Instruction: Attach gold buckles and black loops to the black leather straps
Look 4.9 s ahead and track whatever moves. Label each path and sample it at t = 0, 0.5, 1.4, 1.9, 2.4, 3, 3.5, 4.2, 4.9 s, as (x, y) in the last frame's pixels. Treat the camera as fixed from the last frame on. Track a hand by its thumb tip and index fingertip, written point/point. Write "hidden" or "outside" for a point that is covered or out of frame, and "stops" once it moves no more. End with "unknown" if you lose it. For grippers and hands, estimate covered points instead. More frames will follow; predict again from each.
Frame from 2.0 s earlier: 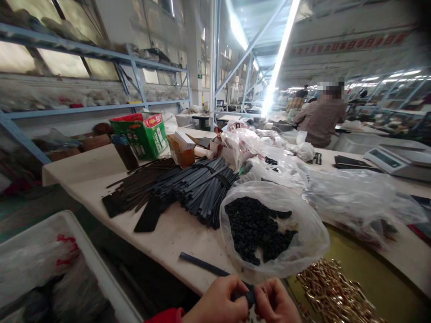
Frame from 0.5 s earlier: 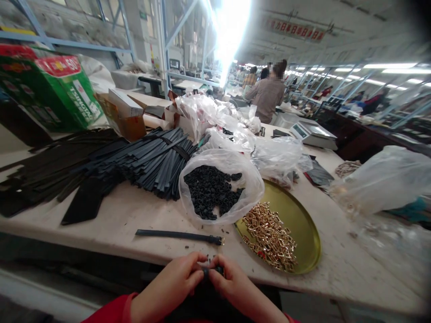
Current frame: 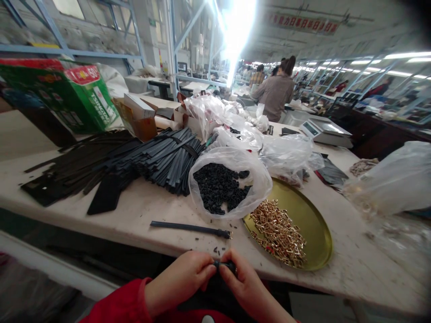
black leather strap with buckle: (221, 266) (224, 267) (223, 276) (219, 276) (220, 282) (218, 285) (219, 284) (206, 231) hidden
left hand: (213, 267)/(211, 287) (216, 270)/(214, 285) (213, 279)/(214, 294) (215, 283)/(213, 291) (215, 286)/(215, 301) (214, 293)/(214, 299) (214, 291)/(214, 294) (205, 229)/(202, 233) (191, 197)/(193, 198)
right hand: (221, 266)/(224, 271) (223, 264)/(224, 271) (221, 282)/(211, 269) (223, 277)/(223, 283) (223, 281)/(224, 288) (225, 285)/(224, 293) (225, 284)/(224, 291) (226, 240)/(225, 236) unknown

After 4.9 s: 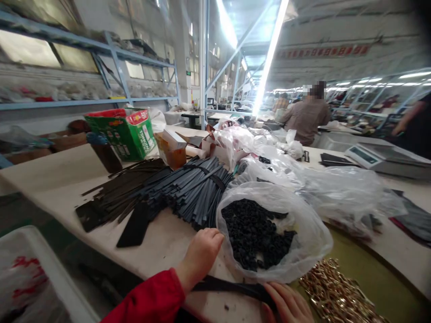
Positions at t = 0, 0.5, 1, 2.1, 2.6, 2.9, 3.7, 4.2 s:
black leather strap: hidden hidden (208, 184) (244, 286) (250, 289) (253, 304) (265, 317) outside
small black loop: hidden hidden hidden hidden (266, 270) (270, 300) (272, 318) hidden
left hand: (222, 241)/(224, 242) (207, 197)/(203, 194) (210, 199)/(206, 198) (251, 288)/(256, 294) (256, 295)/(257, 305) (257, 315)/outside outside/(266, 300) outside

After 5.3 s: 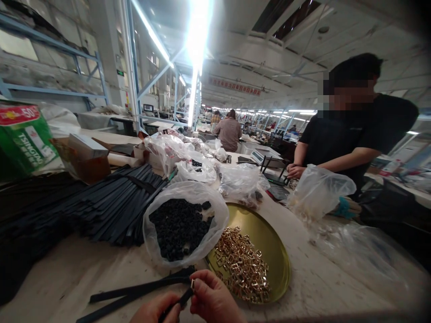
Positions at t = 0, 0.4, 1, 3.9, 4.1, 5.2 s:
black leather strap: (179, 303) (182, 295) (182, 313) hidden (179, 317) (167, 275)
gold buckle: (193, 286) (192, 281) (182, 322) hidden (175, 318) hidden
right hand: (195, 283)/(192, 281) (197, 279)/(195, 279) (188, 301)/(183, 312) (206, 269)/(201, 256) (180, 314)/(176, 315) (197, 245)/(195, 245)

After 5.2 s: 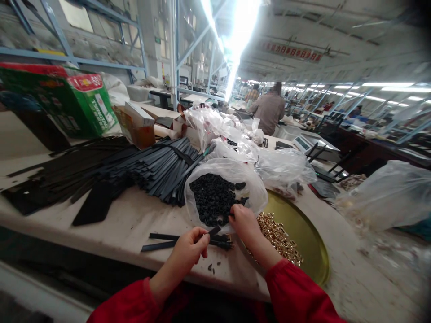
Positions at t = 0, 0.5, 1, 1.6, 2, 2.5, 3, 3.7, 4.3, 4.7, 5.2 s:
black leather strap: (209, 234) (212, 232) (214, 240) (217, 254) (221, 261) (220, 262) (218, 276) (218, 291) (220, 298) (219, 286) (196, 234)
small black loop: (231, 213) (222, 227) (223, 236) (224, 249) (225, 258) (225, 262) (224, 274) hidden hidden hidden hidden
left hand: (211, 234)/(210, 239) (212, 233)/(213, 237) (213, 241)/(215, 247) (214, 257)/(215, 264) (223, 263)/(227, 266) (220, 261)/(217, 257) (222, 284)/(228, 281) (220, 304)/(226, 289) (220, 307)/(225, 304) (217, 291)/(216, 300) (181, 202)/(181, 203)
right hand: (232, 218)/(231, 217) (225, 229)/(227, 226) (226, 235)/(227, 235) (229, 245)/(228, 250) (230, 254)/(228, 251) (233, 259)/(225, 258) (229, 267)/(236, 271) (223, 294)/(222, 295) (226, 298)/(218, 293) (223, 282)/(216, 278) (220, 245)/(221, 235)

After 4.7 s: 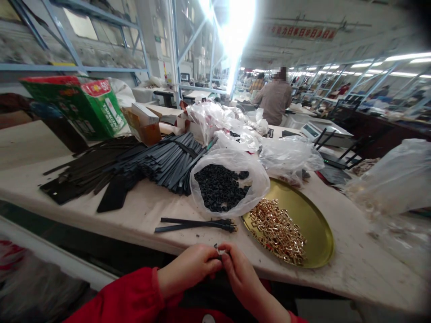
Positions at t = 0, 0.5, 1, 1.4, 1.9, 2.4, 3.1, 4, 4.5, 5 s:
black leather strap: (220, 255) (201, 218) (197, 216) stops
black leather strap: hidden hidden (200, 203) (196, 226) (204, 212) (202, 214) (205, 251) (218, 232) (221, 236) (219, 229)
gold buckle: hidden hidden hidden hidden hidden hidden hidden hidden (264, 210) (243, 227)
small black loop: hidden hidden hidden hidden (223, 197) (222, 203) (219, 239) hidden hidden hidden
left hand: (220, 260)/(219, 268) (186, 190)/(186, 191) (202, 209)/(203, 209) (209, 254)/(214, 248) (199, 213)/(200, 215) (201, 210)/(201, 218) (208, 251)/(212, 255) (218, 232)/(218, 241) (223, 239)/(222, 247) (224, 232)/(224, 240)
right hand: (225, 253)/(219, 251) (224, 226)/(224, 218) (217, 231)/(213, 226) (220, 235)/(224, 245) (223, 198)/(222, 202) (224, 197)/(222, 200) (223, 237)/(221, 231) (257, 214)/(256, 212) (265, 210)/(265, 214) (245, 223)/(246, 228)

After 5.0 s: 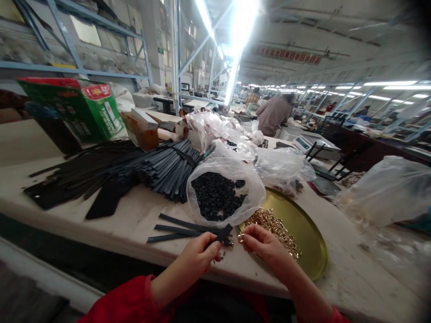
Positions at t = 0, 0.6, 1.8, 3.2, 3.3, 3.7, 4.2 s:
black leather strap: (217, 240) (210, 241) (211, 254) (210, 263) (210, 264) (210, 261) (212, 261)
gold buckle: (240, 238) (218, 246) (223, 248) (210, 261) (210, 263) stops
left hand: (222, 243)/(221, 252) (220, 244)/(219, 246) (214, 260)/(217, 270) (213, 266)/(207, 273) (213, 267)/(208, 273) (214, 265)/(209, 273) (215, 263)/(210, 272)
right hand: (242, 233)/(243, 239) (219, 249)/(217, 234) (226, 247)/(226, 244) (214, 263)/(217, 264) (214, 262)/(217, 263) (215, 255)/(215, 257) (218, 249)/(219, 256)

